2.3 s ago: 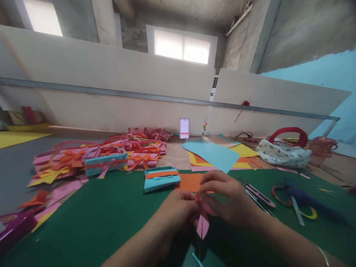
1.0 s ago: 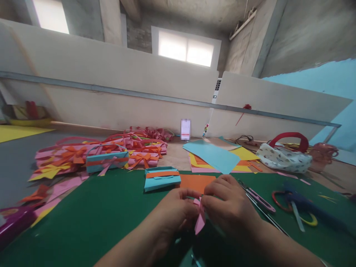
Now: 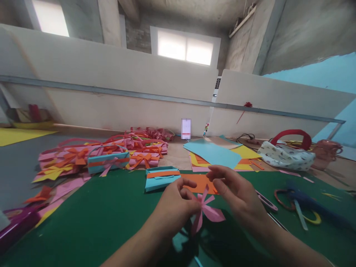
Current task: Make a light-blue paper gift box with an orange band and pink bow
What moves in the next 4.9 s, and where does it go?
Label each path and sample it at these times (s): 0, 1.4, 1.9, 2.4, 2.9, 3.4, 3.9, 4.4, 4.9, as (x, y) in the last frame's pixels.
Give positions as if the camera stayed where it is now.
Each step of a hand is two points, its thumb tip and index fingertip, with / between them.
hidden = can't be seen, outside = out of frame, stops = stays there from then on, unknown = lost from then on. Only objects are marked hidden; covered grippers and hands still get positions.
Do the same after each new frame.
pink paper bow: (204, 208) (203, 207) (194, 187) (204, 193) (201, 197) (202, 198) (204, 201) (204, 202) (208, 197)
blue hot glue gun: (305, 200) (305, 200) (307, 198) (308, 198) (262, 235) (242, 229) (243, 229) (245, 232) (336, 211)
left hand: (200, 208)/(195, 186) (207, 198)/(205, 201) (197, 194)/(192, 183) (201, 206)/(199, 189) (201, 206)/(200, 196) (203, 209)/(200, 197) (203, 210)/(204, 201) (204, 211)/(204, 200) (205, 213)/(204, 196)
right hand: (216, 182)/(209, 170) (203, 202)/(200, 185) (262, 172)/(252, 168) (318, 205)/(310, 201) (254, 247)/(260, 250) (241, 242)/(253, 252) (240, 238)/(255, 252) (242, 240)/(252, 249) (318, 201)/(312, 189)

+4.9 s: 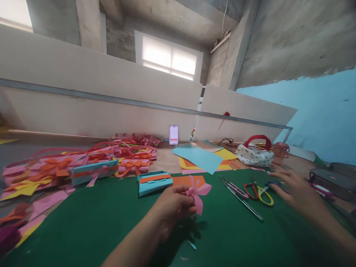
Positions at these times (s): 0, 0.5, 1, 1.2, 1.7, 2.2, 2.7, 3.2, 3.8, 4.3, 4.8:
pink paper bow: (196, 192) (194, 192) (196, 192) (196, 194) (195, 194) (197, 198) (197, 199) (197, 200) (194, 200) (197, 199) (195, 205)
left hand: (194, 204)/(193, 191) (195, 204)/(193, 194) (201, 202)/(198, 193) (198, 199)/(197, 198) (199, 204)/(199, 199) (201, 208)/(201, 202) (200, 212)/(201, 205) (202, 211)/(200, 206) (197, 214)/(199, 207) (199, 216)/(202, 202) (201, 203)/(197, 208)
right hand: (271, 185)/(268, 178) (200, 189)/(204, 191) (204, 191)/(203, 193) (207, 190)/(205, 194) (202, 199)/(198, 197) (205, 201)/(201, 197) (204, 202)/(201, 199) (203, 205)/(200, 202) (204, 203)/(198, 202) (206, 206)/(200, 202) (205, 215)/(203, 216)

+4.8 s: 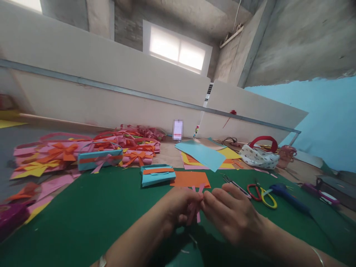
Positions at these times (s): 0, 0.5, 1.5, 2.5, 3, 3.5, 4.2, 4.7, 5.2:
pink paper bow: (198, 200) (200, 192) (202, 197) (199, 194) (200, 195) (202, 194) (202, 196) (203, 198) (206, 198)
blue hot glue gun: (284, 194) (284, 194) (284, 194) (301, 176) (237, 210) (234, 212) (234, 215) (252, 208) (293, 189)
left hand: (204, 199)/(200, 203) (204, 184)/(203, 190) (210, 206)/(208, 198) (205, 200)/(205, 199) (208, 201)/(204, 200) (206, 202)/(204, 202) (206, 195)/(206, 200) (205, 196)/(204, 201) (206, 203)/(206, 202)
right hand: (208, 211)/(206, 212) (227, 192)/(217, 180) (214, 205)/(208, 206) (287, 185)/(283, 188) (237, 237)/(229, 227) (232, 237)/(224, 217) (230, 227)/(230, 227) (243, 225)/(237, 211) (278, 196)/(272, 187)

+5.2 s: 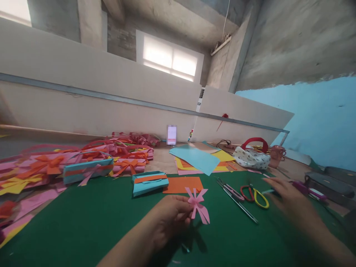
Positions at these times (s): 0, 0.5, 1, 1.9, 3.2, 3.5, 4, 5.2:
pink paper bow: (197, 203) (196, 202) (196, 200) (195, 198) (194, 194) (195, 196) (195, 199) (200, 197)
left hand: (197, 209)/(197, 207) (198, 207)/(199, 205) (200, 206)/(196, 205) (199, 199)/(195, 200) (197, 195)/(192, 196) unknown
right hand: (268, 195)/(262, 187) (206, 211)/(201, 214) (199, 208)/(201, 207) (201, 201)/(203, 189) (200, 192)/(197, 188) (196, 198)/(196, 204) (197, 200)/(199, 206) (197, 198)/(204, 178)

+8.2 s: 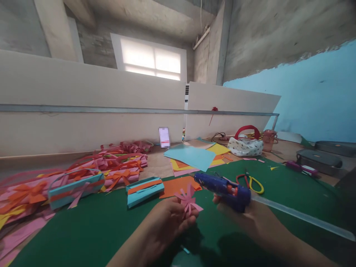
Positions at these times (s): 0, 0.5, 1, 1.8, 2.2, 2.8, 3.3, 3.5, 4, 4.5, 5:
pink paper bow: (189, 201) (188, 201) (189, 203) (189, 202) (191, 203) (197, 210) (195, 214) (197, 214) (196, 217) (197, 219) (198, 220)
blue hot glue gun: (224, 188) (219, 211) (217, 213) (220, 213) (268, 176) (269, 182) stops
left hand: (188, 213)/(190, 203) (193, 211)/(196, 205) (197, 207)/(196, 206) (195, 214)/(197, 206) (194, 214)/(198, 207) (197, 223)/(206, 216) (198, 224)/(205, 221) (197, 228)/(205, 223) (196, 230)/(206, 227) (196, 234)/(206, 228) (196, 233)/(205, 230)
right hand: (221, 203)/(219, 204) (223, 220)/(225, 222) (223, 221)/(225, 224) (223, 223)/(227, 227) (269, 185)/(270, 186) (207, 200)/(205, 204) (204, 210)/(201, 215) (206, 206)/(202, 210) (206, 212)/(201, 217) (206, 215)/(204, 221) (209, 216)/(204, 222)

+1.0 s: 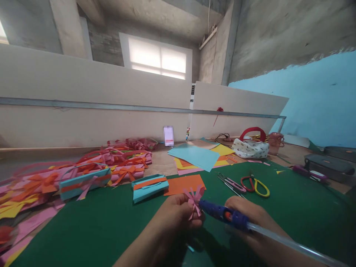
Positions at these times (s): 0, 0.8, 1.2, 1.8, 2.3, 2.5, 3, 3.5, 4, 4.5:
pink paper bow: (195, 202) (194, 200) (197, 202) (202, 210) (201, 213) (202, 214) (202, 216) (202, 219) stops
blue hot glue gun: (224, 214) (227, 214) (275, 180) (278, 185) stops
left hand: (202, 206)/(202, 205) (201, 213)/(203, 205) (200, 213)/(203, 206) (203, 222)/(212, 215) (203, 224)/(211, 221) (203, 227)/(210, 223) (202, 229)/(211, 226) (201, 233)/(212, 228) (201, 232)/(211, 229) (203, 233)/(212, 231)
right hand: (228, 222)/(231, 226) (228, 224)/(233, 228) (275, 189)/(277, 190) (212, 200)/(210, 204) (210, 210)/(206, 215) (211, 206)/(208, 210) (212, 212)/(207, 216) (212, 215)/(209, 221) (214, 216)/(210, 222) (215, 218)/(207, 223)

